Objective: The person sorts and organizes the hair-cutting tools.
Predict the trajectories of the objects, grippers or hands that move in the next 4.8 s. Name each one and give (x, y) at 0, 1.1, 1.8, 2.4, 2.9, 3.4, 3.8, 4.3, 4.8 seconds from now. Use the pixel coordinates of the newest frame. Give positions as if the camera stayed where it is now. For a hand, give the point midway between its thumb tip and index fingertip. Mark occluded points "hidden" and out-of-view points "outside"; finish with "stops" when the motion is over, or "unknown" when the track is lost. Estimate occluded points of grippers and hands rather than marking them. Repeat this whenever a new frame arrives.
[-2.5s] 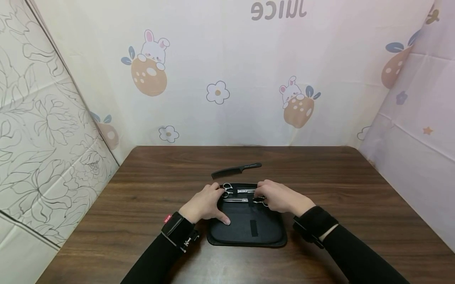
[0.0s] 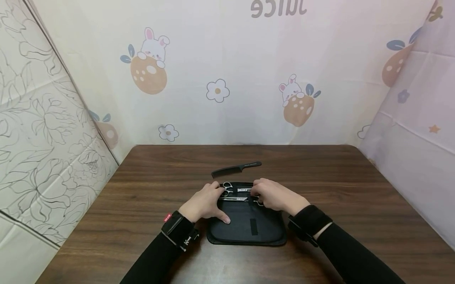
right hand: (263, 199) (260, 196) (253, 178) (250, 171) (248, 167) (245, 166) (243, 171) (248, 174) (253, 177)

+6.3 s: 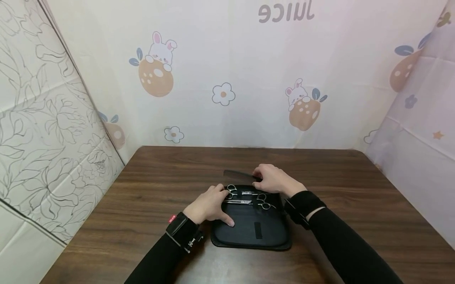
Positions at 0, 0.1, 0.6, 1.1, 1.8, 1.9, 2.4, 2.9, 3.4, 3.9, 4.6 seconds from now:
black handled comb: (248, 177) (248, 177) (247, 181) (248, 185) (248, 189) (247, 189) (248, 189) (248, 188) (247, 190) (246, 194) (245, 196)
left hand: (239, 208) (239, 208) (239, 209) (239, 208) (239, 208) (239, 208) (238, 206) (230, 188) (245, 188) (251, 199) (251, 202)
right hand: (260, 181) (261, 181) (260, 187) (262, 190) (262, 195) (262, 195) (263, 196) (263, 196) (262, 197) (259, 200) (257, 202)

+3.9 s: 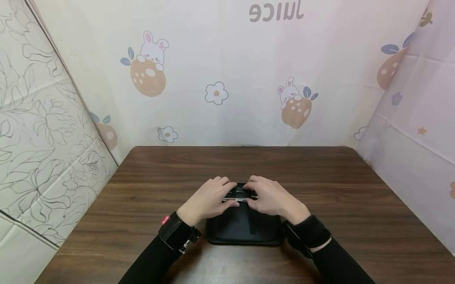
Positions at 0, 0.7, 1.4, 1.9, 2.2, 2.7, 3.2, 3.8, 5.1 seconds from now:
black handled comb: (240, 192) (239, 194) (240, 195) (237, 194) (238, 195) (237, 197) (231, 202) (226, 208) (222, 220)
left hand: (244, 196) (245, 199) (235, 198) (232, 195) (233, 196) (231, 198) (225, 202) (219, 209) (216, 222)
right hand: (252, 197) (250, 199) (259, 200) (264, 205) stops

